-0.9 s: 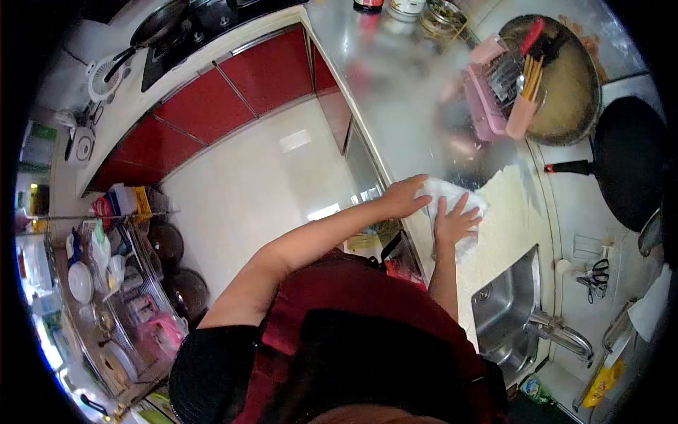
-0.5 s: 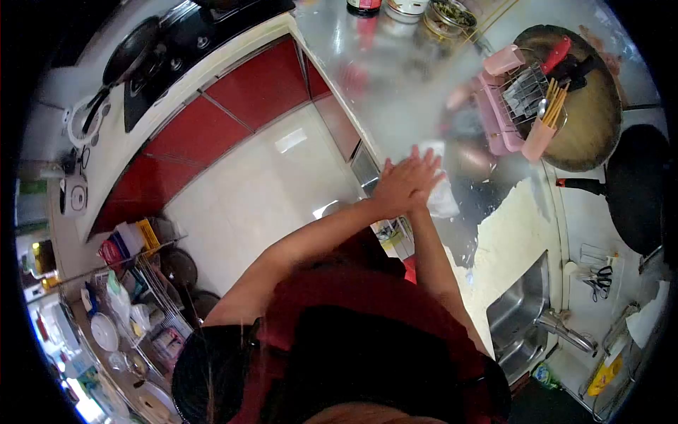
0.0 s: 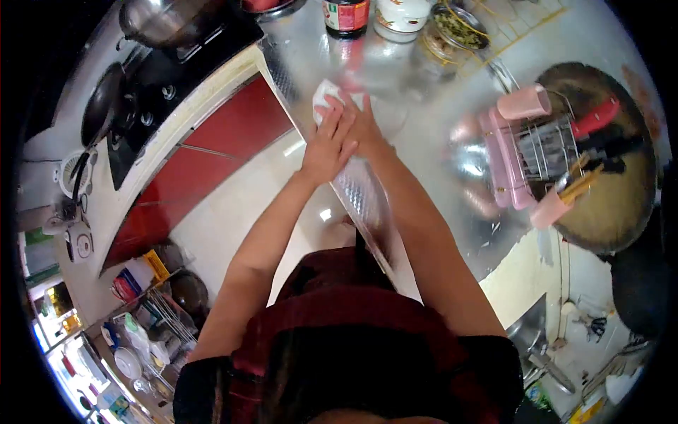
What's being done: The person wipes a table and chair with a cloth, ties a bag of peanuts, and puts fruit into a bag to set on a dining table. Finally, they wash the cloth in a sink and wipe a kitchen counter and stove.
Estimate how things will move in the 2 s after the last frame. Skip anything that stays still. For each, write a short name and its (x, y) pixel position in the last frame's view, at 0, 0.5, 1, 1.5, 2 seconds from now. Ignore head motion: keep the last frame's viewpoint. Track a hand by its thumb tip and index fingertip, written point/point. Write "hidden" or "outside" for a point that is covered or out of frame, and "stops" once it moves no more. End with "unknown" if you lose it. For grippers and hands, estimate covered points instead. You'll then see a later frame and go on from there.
white cloth: (339, 104) (360, 64) (266, 50) (222, 52) (190, 65)
left hand: (354, 142)/(351, 114) (260, 183)/(249, 169) (166, 192)/(166, 188) (158, 189)/(154, 185) (180, 87)/(167, 66)
right hand: (328, 132)/(322, 106) (332, 60)/(343, 42) (262, 34)/(261, 37) (202, 56)/(212, 39) (193, 58)/(193, 59)

